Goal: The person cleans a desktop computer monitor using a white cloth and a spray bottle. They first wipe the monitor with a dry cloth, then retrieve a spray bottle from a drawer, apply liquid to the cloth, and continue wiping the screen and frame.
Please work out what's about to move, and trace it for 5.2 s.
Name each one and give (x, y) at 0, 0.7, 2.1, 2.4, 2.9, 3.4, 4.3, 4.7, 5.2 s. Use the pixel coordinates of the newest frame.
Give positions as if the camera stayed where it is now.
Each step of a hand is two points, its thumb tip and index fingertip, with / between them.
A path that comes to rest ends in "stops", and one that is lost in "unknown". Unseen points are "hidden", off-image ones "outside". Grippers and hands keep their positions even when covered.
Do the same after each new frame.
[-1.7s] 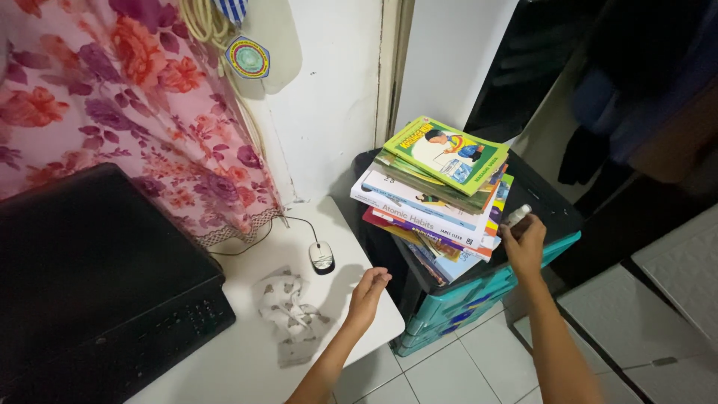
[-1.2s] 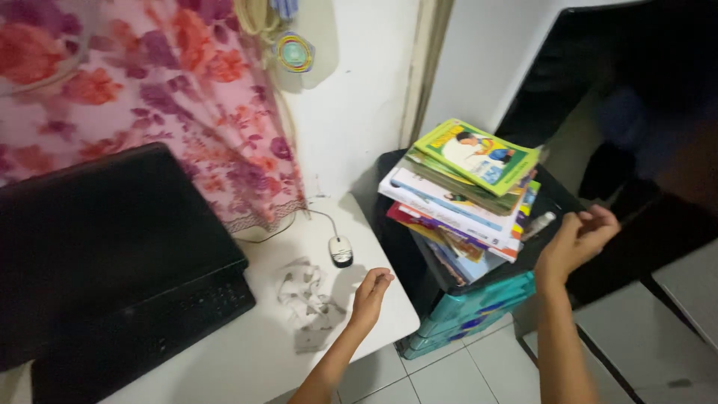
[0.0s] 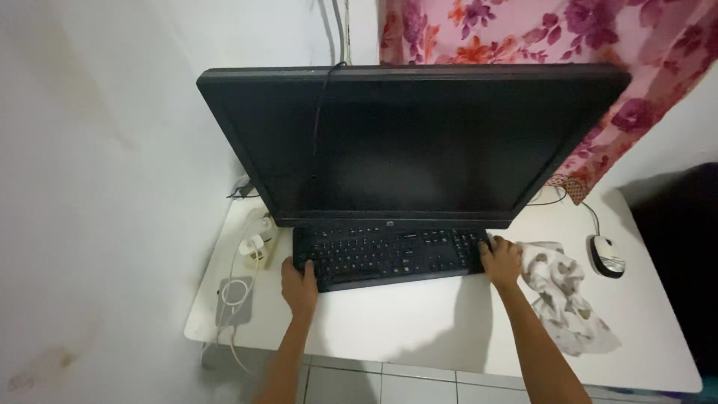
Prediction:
black keyboard: (390, 257) (397, 273) (486, 322) (508, 320) (547, 290) (513, 261) (516, 268) (536, 282) (564, 283)
white cloth with grey spots: (563, 294) (563, 294) (563, 294) (563, 294) (563, 294) (563, 294) (639, 310) (652, 341) (664, 338)
left hand: (309, 260)/(291, 258) (306, 260)/(295, 269) (399, 304)/(382, 310) (410, 304)/(415, 315) (454, 297)/(458, 303) (444, 288)/(442, 293) (453, 308)/(457, 302) (495, 336)/(496, 335) (575, 369)/(578, 376)
right hand: (479, 243)/(495, 238) (493, 247)/(502, 261) (598, 296)/(594, 311) (631, 285)/(632, 305) (663, 230)/(664, 243) (600, 186)/(595, 197) (624, 310)/(639, 300) (685, 326)/(676, 328) (711, 327)/(690, 317)

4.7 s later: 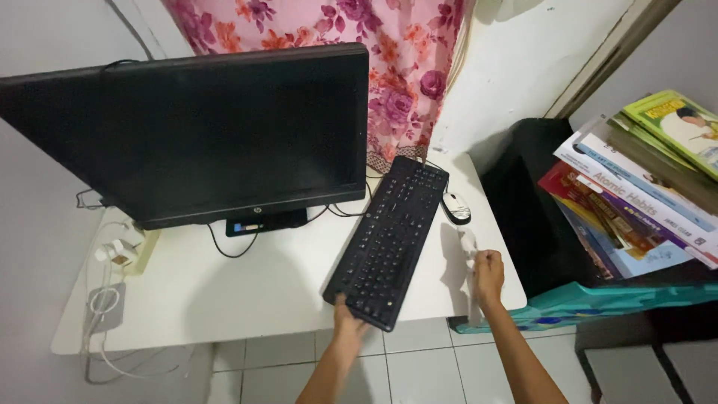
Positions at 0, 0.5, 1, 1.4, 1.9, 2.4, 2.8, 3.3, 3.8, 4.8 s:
black keyboard: (388, 242) (413, 237) (419, 234) stops
white cloth with grey spots: (470, 273) (485, 277) (404, 294) (330, 262) (307, 234) (328, 215) (291, 216) (219, 209) (214, 221) (173, 247)
black keyboard cable: (236, 255) (236, 255) (236, 255) (236, 255) (240, 238) (211, 251) (202, 256) (186, 243) (184, 231) (182, 235)
left hand: (340, 294)/(350, 294) (409, 309)/(420, 314) (352, 291)/(352, 288) (309, 253)/(308, 235) (307, 216)/(309, 215) (250, 219)/(254, 219) (240, 228)/(241, 221) (220, 231)/(223, 228) (184, 235)/(185, 234) (182, 241)/(182, 235)
right hand: (481, 254)/(478, 257) (495, 250)/(489, 246) (399, 250)/(394, 260) (324, 266)/(340, 256) (314, 247)/(315, 230) (317, 213)/(329, 214) (296, 208)/(298, 209) (244, 199)/(249, 203) (220, 215)/(223, 211) (230, 253)/(225, 246)

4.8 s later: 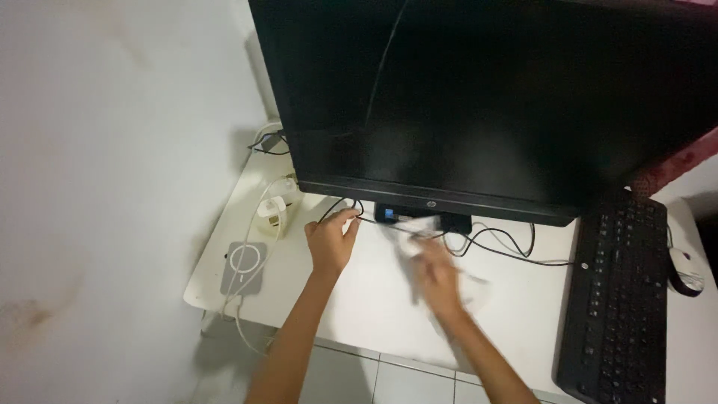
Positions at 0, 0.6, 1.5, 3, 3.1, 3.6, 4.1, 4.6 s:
white cloth with grey spots: (432, 256) (379, 263) (381, 315) (321, 223) (314, 223) (295, 235) (306, 236) (306, 219)
cream power strip with plugs: (279, 206) (279, 206) (279, 206) (279, 206) (278, 175) (256, 172) (274, 172) (248, 148)
black keyboard cable: (357, 214) (327, 223) (365, 248) stops
left hand: (356, 222)/(358, 215) (312, 235)/(316, 234) (252, 304)/(259, 303) (248, 222)/(226, 211) (250, 219)/(225, 207) (234, 203)/(205, 204) (257, 210)/(241, 205) (237, 190)/(221, 187)
right hand: (420, 258)/(413, 245) (352, 264)/(353, 245) (361, 304)/(352, 290) (321, 223)/(324, 207) (317, 222)/(319, 208) (278, 229)/(280, 210) (279, 251)/(293, 218) (275, 199)/(280, 171)

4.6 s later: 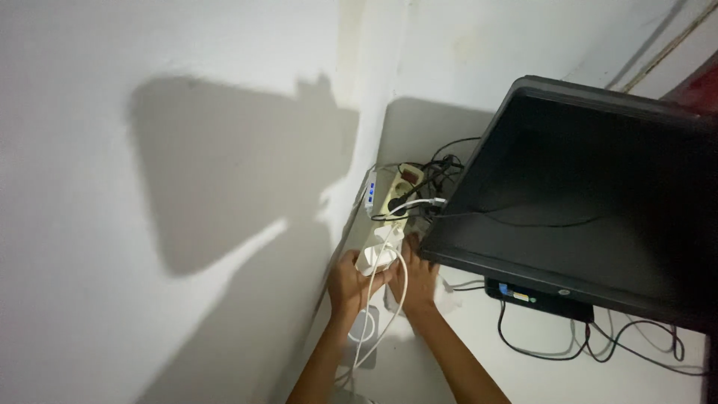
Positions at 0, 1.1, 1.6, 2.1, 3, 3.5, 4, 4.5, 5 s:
white cloth with grey spots: (432, 294) hidden (425, 305) (447, 340) (457, 382) (460, 377) (394, 368) (505, 382) (481, 326)
cream power strip with plugs: (393, 219) (387, 215) (390, 220) (390, 230) (390, 248) stops
grey power bank with white ring: (361, 336) (361, 336) (361, 336) (361, 336) (362, 338) (361, 342) (354, 366) (363, 350) (371, 354)
left hand: (394, 270)/(369, 260) (389, 264)/(364, 253) (388, 272)/(376, 264) (396, 283)/(368, 281) (390, 358)/(339, 335) (387, 367)/(337, 343) (382, 389)/(338, 370) (377, 364)/(350, 358) (384, 328)/(366, 311)
right hand: (396, 265)/(406, 239) (363, 266)/(372, 262) (387, 296)/(381, 284) (425, 353)/(412, 322) (434, 388)/(421, 357) (439, 391)/(427, 359) (354, 402)/(351, 380) (513, 378)/(496, 360) (454, 312)/(463, 287)

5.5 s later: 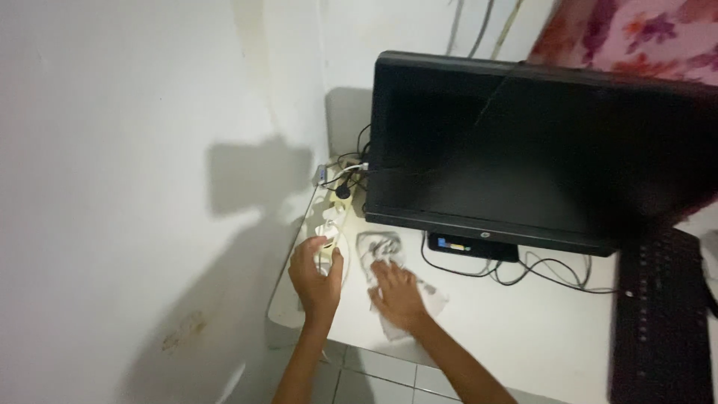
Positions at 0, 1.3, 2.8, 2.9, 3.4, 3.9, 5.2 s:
white cloth with grey spots: (395, 281) (519, 299) (536, 192) (533, 194) (509, 229) (532, 66) outside
thin black cable: (489, 103) (467, 127) (405, 27) stops
left hand: (336, 251)/(325, 242) (449, 193)/(440, 177) (463, 83)/(463, 85) (515, 134)/(488, 104) (534, 162)/(513, 162) (393, 54)/(387, 38) (544, 71)/(533, 39)
right hand: (372, 291)/(372, 267) (501, 259)/(500, 264) (558, 188)/(534, 169) (555, 181)/(531, 158) (518, 265)/(511, 201) (459, 44)/outside outside

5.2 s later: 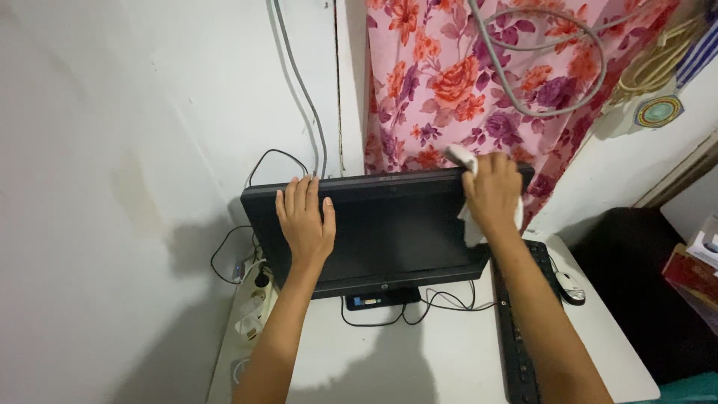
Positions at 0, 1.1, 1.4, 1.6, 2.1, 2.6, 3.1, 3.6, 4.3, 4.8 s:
white cloth with grey spots: (482, 196) (432, 176) (479, 181) (520, 178) (402, 193) (516, 187) (406, 198) (279, 217) (288, 299) (276, 245)
left hand: (328, 197)/(318, 179) (403, 197)/(394, 174) (400, 198)/(391, 175) (396, 195)/(389, 174) (327, 188)/(319, 177) (327, 191)/(319, 177) (249, 210)/(235, 194) (219, 220)/(233, 203) (214, 241)/(240, 231) (226, 251)/(244, 240)
right hand: (468, 174)/(480, 163) (431, 182)/(437, 165) (474, 181)/(484, 161) (521, 172)/(534, 159) (396, 204)/(400, 188) (516, 183)/(532, 173) (402, 204)/(408, 188) (269, 223)/(265, 204) (280, 298)/(278, 297) (275, 242)/(266, 235)

